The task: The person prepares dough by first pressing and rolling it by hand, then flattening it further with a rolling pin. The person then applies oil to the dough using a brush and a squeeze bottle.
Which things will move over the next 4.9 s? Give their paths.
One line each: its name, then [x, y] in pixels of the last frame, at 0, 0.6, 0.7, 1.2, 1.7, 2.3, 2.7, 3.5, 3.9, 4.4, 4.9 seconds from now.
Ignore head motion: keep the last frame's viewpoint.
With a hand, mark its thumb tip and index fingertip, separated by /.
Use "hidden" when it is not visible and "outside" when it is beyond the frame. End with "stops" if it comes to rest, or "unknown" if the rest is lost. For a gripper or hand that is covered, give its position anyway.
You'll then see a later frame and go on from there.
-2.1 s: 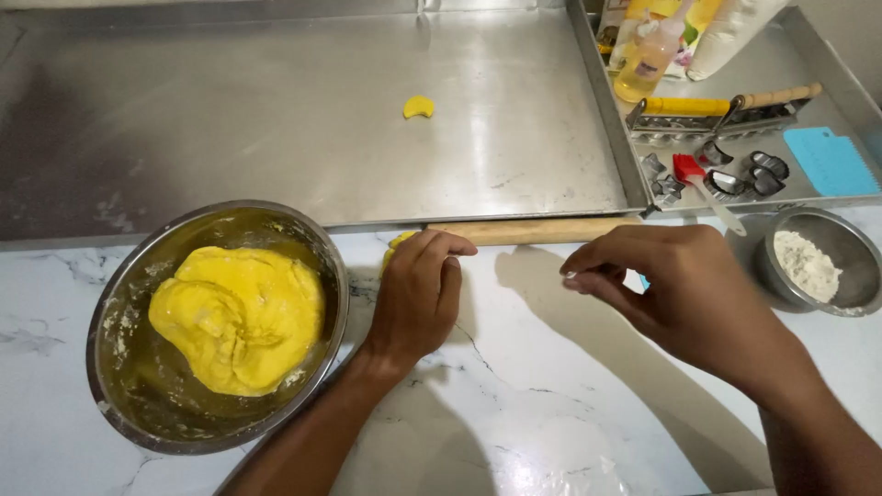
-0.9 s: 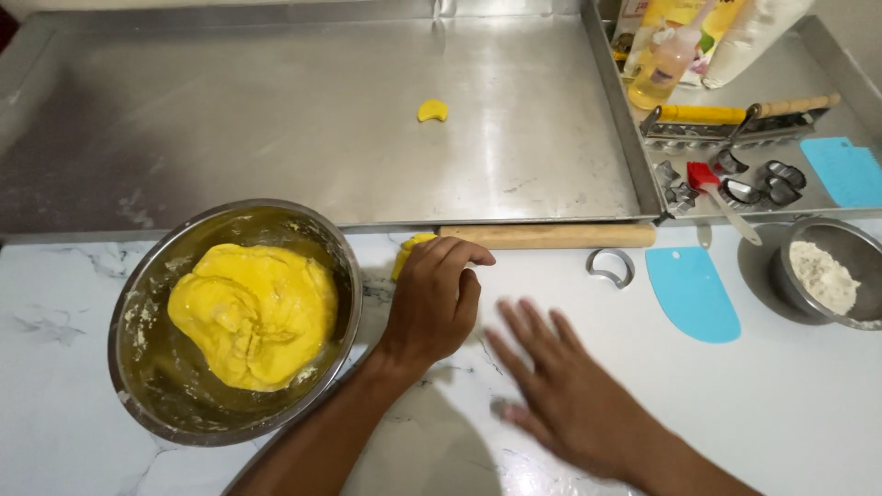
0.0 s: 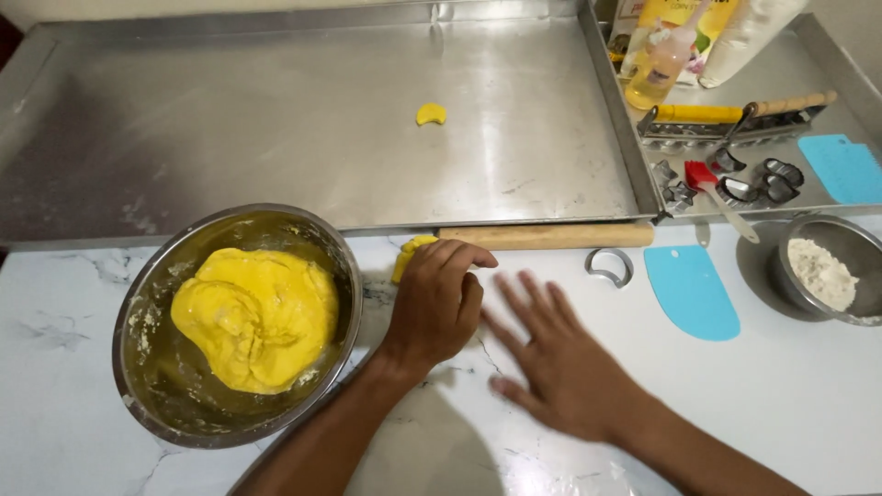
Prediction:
small piece of yellow dough: [413, 254] [413, 254] [413, 254] [413, 254] [413, 254] [413, 254] [413, 254] [443, 259] [443, 261] [513, 272] [535, 283]
left hand: [467, 275]/[485, 265] [470, 277]/[488, 264] [469, 277]/[484, 263] [490, 272]/[494, 256] [495, 282]/[497, 268] [489, 281]/[502, 261] [456, 258]/[465, 231] [466, 280]/[418, 223] [460, 279]/[424, 230] [515, 293]/[504, 244] [544, 315]/[532, 261]
right hand: [496, 377]/[493, 308] [504, 393]/[478, 342] [533, 414]/[497, 382] [541, 304]/[543, 293] [541, 295]/[526, 275] [515, 367]/[503, 303] [517, 417]/[484, 359] [512, 379]/[484, 338] [535, 298]/[535, 288] [533, 285]/[517, 250] [544, 283]/[533, 272]

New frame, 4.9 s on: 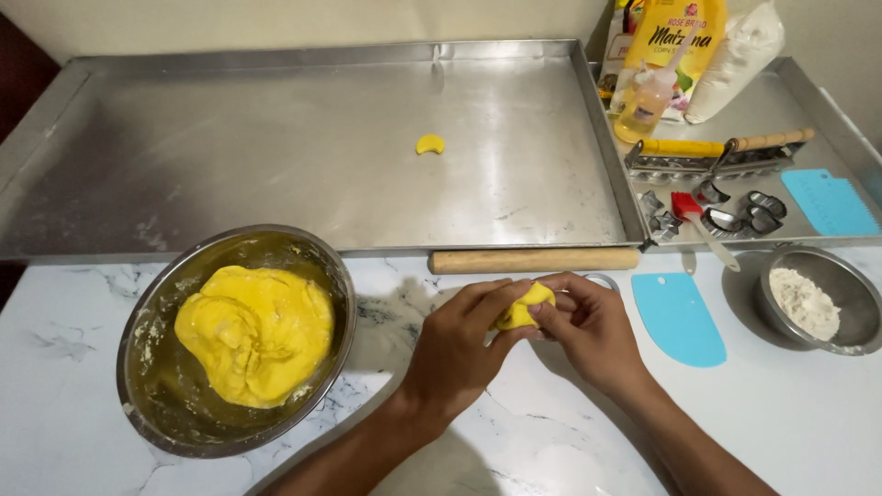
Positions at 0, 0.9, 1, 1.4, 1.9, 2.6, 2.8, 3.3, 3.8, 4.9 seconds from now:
left hand: [534, 336]/[523, 284] [518, 337]/[516, 285] [510, 330]/[506, 288] [519, 339]/[524, 266] [506, 325]/[508, 292] [497, 320]/[504, 286] [508, 320]/[517, 283] [521, 317]/[513, 280] [524, 341]/[510, 250] [533, 328]/[532, 278]
right hand: [535, 306]/[526, 296] [533, 307]/[530, 294] [534, 304]/[523, 300] [539, 308]/[534, 296] [517, 332]/[528, 291] [527, 334]/[519, 293] [539, 330]/[526, 295] [534, 324]/[548, 276] [541, 305]/[545, 287] [545, 305]/[512, 281]

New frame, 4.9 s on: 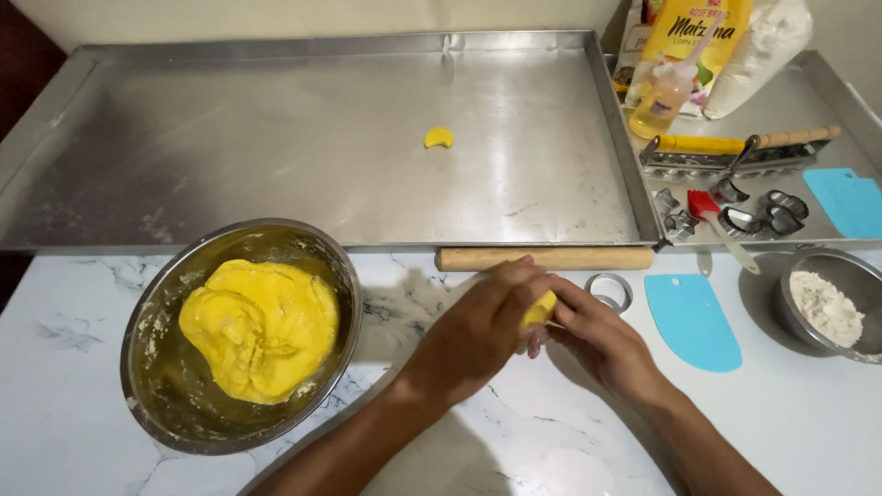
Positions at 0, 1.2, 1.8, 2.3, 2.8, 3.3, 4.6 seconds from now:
small piece of yellow dough: [540, 307] [542, 308] [534, 307] [560, 329] [542, 308] [585, 323] [512, 287]
left hand: [543, 329]/[543, 278] [538, 243]/[508, 175] [532, 258]/[546, 273] [563, 297]/[583, 259] [558, 267]/[548, 192] [594, 328]/[603, 239] [502, 228]/[534, 259]
right hand: [556, 306]/[522, 281] [598, 257]/[525, 223] [645, 246]/[590, 214] [619, 257]/[557, 219] [594, 263]/[515, 238] [618, 239]/[571, 196] [510, 316]/[508, 259]

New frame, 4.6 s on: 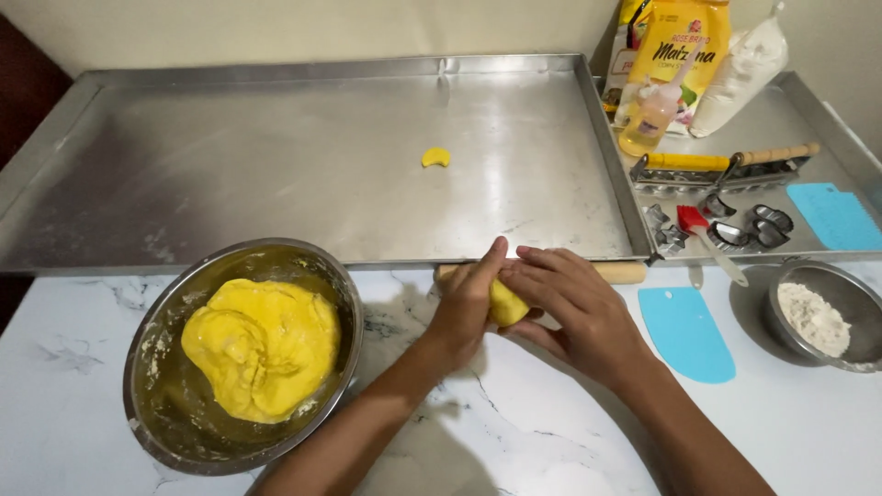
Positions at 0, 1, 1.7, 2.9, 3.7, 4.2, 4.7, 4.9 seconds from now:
small piece of yellow dough: [507, 300] [543, 306] [571, 332] [561, 337] [552, 360] [552, 319] [582, 293] [553, 282]
left hand: [496, 243]/[528, 272] [495, 266]/[582, 264] [581, 343]/[568, 264] [576, 365]/[603, 233] [572, 328]/[598, 243] [587, 318]/[556, 243] [576, 328]/[573, 274] [530, 289]/[534, 270]
right hand: [505, 329]/[502, 272] [547, 269]/[548, 206] [621, 251]/[563, 205] [614, 250]/[496, 237] [604, 263]/[500, 245] [612, 246]/[508, 237] [632, 245]/[586, 220] [608, 252]/[591, 221]

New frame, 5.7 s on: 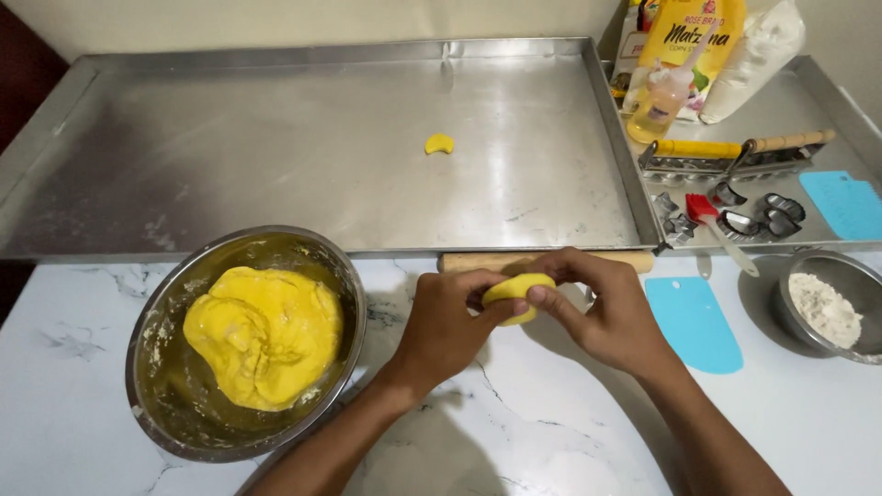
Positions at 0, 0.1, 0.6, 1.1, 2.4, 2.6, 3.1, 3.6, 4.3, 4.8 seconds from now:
small piece of yellow dough: [518, 296] [518, 301] [520, 303] [520, 297] [513, 306] [513, 304] [518, 302] [508, 308] [504, 308] [513, 312]
left hand: [529, 306]/[521, 289] [529, 313]/[521, 298] [532, 312]/[521, 296] [527, 314]/[512, 296] [522, 310]/[505, 291] [518, 310]/[503, 296] [530, 318]/[513, 289] [522, 315]/[505, 295] [524, 318]/[506, 295] [530, 319]/[504, 309]
right hand: [528, 292]/[528, 270] [517, 310]/[515, 263] [525, 299]/[520, 280] [538, 279]/[540, 270] [527, 289]/[525, 282] [535, 288]/[527, 272] [534, 290]/[532, 286] [532, 289]/[518, 269] [524, 298]/[517, 282] [534, 288]/[532, 286]

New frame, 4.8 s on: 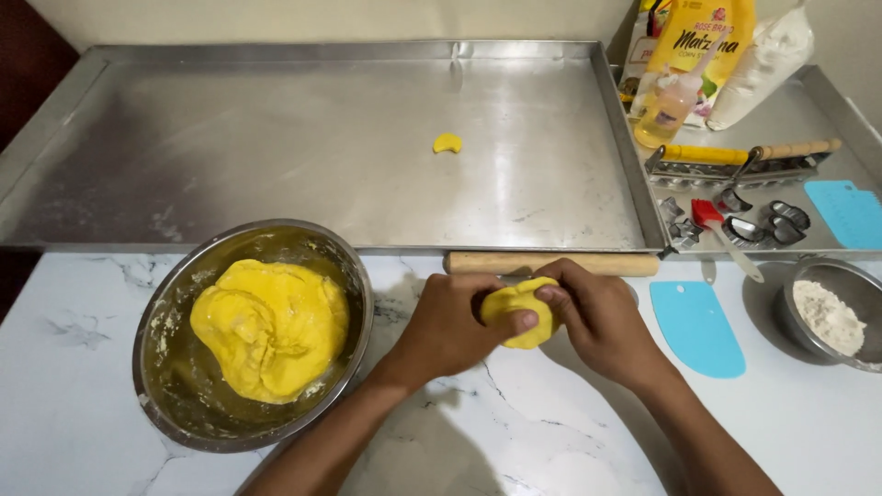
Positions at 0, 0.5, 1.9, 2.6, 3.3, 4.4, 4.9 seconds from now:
small piece of yellow dough: [520, 313] [522, 316] [525, 337] stops
wooden rolling pin: [553, 263] [553, 263] [553, 263] [546, 263] [555, 268] [520, 292] [531, 309]
left hand: [537, 320]/[511, 309] [529, 327]/[510, 311] [573, 419]/[543, 313] [475, 276]/[478, 251] [476, 279]/[481, 250] [448, 306]/[452, 282] [459, 316]/[466, 292]
right hand: [541, 289]/[538, 287] [549, 280]/[532, 266] [564, 299]/[568, 293] [637, 293]/[617, 271] [607, 312]/[610, 286] [586, 305]/[570, 267] [608, 339]/[587, 292]

